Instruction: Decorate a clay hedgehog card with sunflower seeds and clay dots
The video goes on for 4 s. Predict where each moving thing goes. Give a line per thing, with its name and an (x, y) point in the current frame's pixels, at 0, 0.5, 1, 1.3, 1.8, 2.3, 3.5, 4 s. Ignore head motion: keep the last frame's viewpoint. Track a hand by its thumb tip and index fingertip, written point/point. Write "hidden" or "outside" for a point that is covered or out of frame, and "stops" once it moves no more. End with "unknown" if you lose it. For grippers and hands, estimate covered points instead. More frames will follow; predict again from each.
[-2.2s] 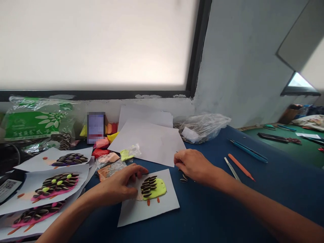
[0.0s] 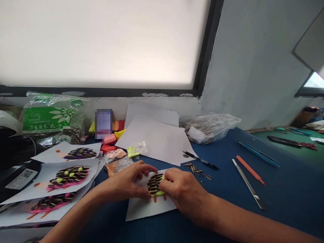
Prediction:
left hand: (152, 197)/(158, 173) (156, 191)/(158, 172) (155, 191)/(157, 171) (155, 191)/(157, 170) (149, 197)/(155, 168) (150, 196)/(155, 169) (155, 192)/(154, 169) (155, 192)/(155, 169)
right hand: (165, 187)/(164, 193) (164, 190)/(163, 194) (184, 164)/(185, 169) (194, 166)/(195, 171) (193, 176)/(195, 177) (195, 168)/(194, 172) (165, 188)/(167, 195) (164, 190)/(166, 195)

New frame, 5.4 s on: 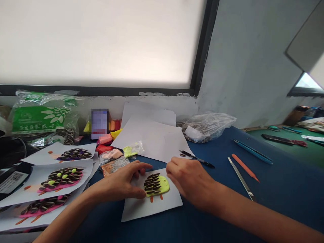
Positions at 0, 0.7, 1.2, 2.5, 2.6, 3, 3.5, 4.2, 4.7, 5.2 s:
left hand: (144, 192)/(152, 168) (149, 170)/(150, 171) (147, 171)/(148, 175) (149, 169)/(158, 174) (149, 170)/(158, 174) (149, 169)/(158, 176) (148, 171)/(158, 177) (148, 172)/(157, 177) (148, 169)/(158, 174) (147, 170)/(157, 174)
right hand: (171, 174)/(171, 178) (186, 164)/(186, 168) (178, 167)/(173, 172) (168, 174)/(164, 178) (169, 174)/(164, 178) (168, 175)/(164, 179) (168, 177)/(165, 182) (170, 176)/(167, 183) (178, 157)/(174, 159) (185, 156)/(183, 159)

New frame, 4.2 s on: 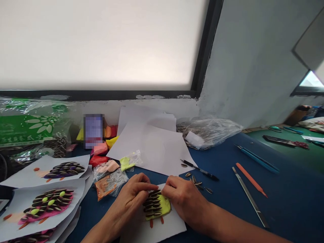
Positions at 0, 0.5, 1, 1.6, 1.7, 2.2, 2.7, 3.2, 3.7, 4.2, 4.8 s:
striped sunflower seed: hidden hidden hidden (170, 183) (167, 191) (162, 194) (162, 195) stops
right hand: (171, 192)/(167, 200) (180, 169)/(174, 171) (186, 166)/(184, 169) (174, 182)/(172, 186) (171, 191)/(167, 195) (169, 193)/(160, 196) (168, 194)/(163, 199) (168, 193)/(164, 200) (169, 193)/(166, 202) (170, 193)/(167, 202) (168, 192)/(168, 199)

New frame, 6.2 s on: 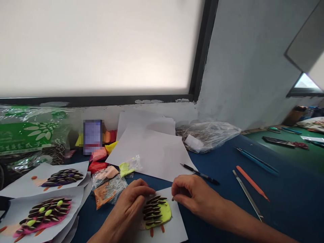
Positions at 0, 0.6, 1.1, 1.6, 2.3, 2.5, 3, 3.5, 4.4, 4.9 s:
white card with yellow-green clay hedgehog: (153, 222) (153, 222) (153, 222) (153, 222) (153, 222) (153, 222) (153, 222) (153, 222) (150, 215) (149, 216)
striped sunflower seed: (173, 199) (167, 200) (170, 189) (164, 206) (162, 206) (161, 206) (161, 208) (162, 207) hidden hidden
left hand: (145, 193)/(156, 197) (146, 192)/(156, 197) (145, 192)/(156, 197) (146, 193)/(156, 198) (145, 194)/(156, 198) (145, 195)/(156, 199) (144, 196)/(157, 197) (143, 196)/(157, 197) (137, 193)/(151, 187) (142, 190)/(152, 190)
right hand: (179, 197)/(175, 201) (172, 195)/(170, 201) (173, 188)/(167, 190) (170, 204)/(167, 211) (167, 203)/(164, 210) (166, 203)/(165, 212) (166, 204)/(167, 212) (181, 179)/(176, 183) (173, 186)/(174, 193) (174, 183)/(165, 183)

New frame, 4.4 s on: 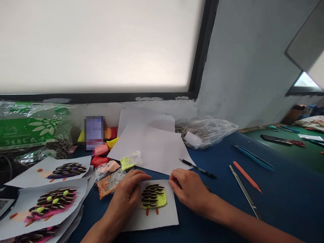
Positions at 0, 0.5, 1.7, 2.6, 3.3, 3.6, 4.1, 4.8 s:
left hand: (137, 186)/(151, 180) (142, 183)/(152, 183) (141, 196)/(150, 182) (139, 196)/(149, 183) (139, 196)/(149, 184) (139, 194)/(148, 182) (136, 196)/(144, 178) (132, 196)/(144, 178)
right hand: (172, 180)/(173, 186) (173, 177)/(164, 177) (155, 196)/(147, 184) (153, 200)/(146, 187) (153, 200)/(146, 187) (159, 189)/(151, 181) (185, 175)/(182, 178) (182, 178)/(173, 176)

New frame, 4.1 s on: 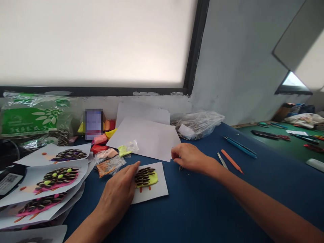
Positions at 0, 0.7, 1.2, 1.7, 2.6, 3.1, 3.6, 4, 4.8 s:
striped sunflower seed: hidden hidden (166, 160) (155, 168) (153, 174) (153, 175) (151, 175) stops
left hand: (132, 174)/(140, 161) (129, 175)/(140, 162) (127, 176)/(139, 157) (128, 178)/(141, 159) (142, 187)/(143, 154) (145, 190)/(144, 154) stops
right hand: (177, 159)/(174, 161) (174, 160)/(166, 160) (169, 159)/(166, 163) (159, 165)/(157, 169) (159, 172)/(158, 177) (158, 173)/(158, 178) (156, 172)/(156, 177) stops

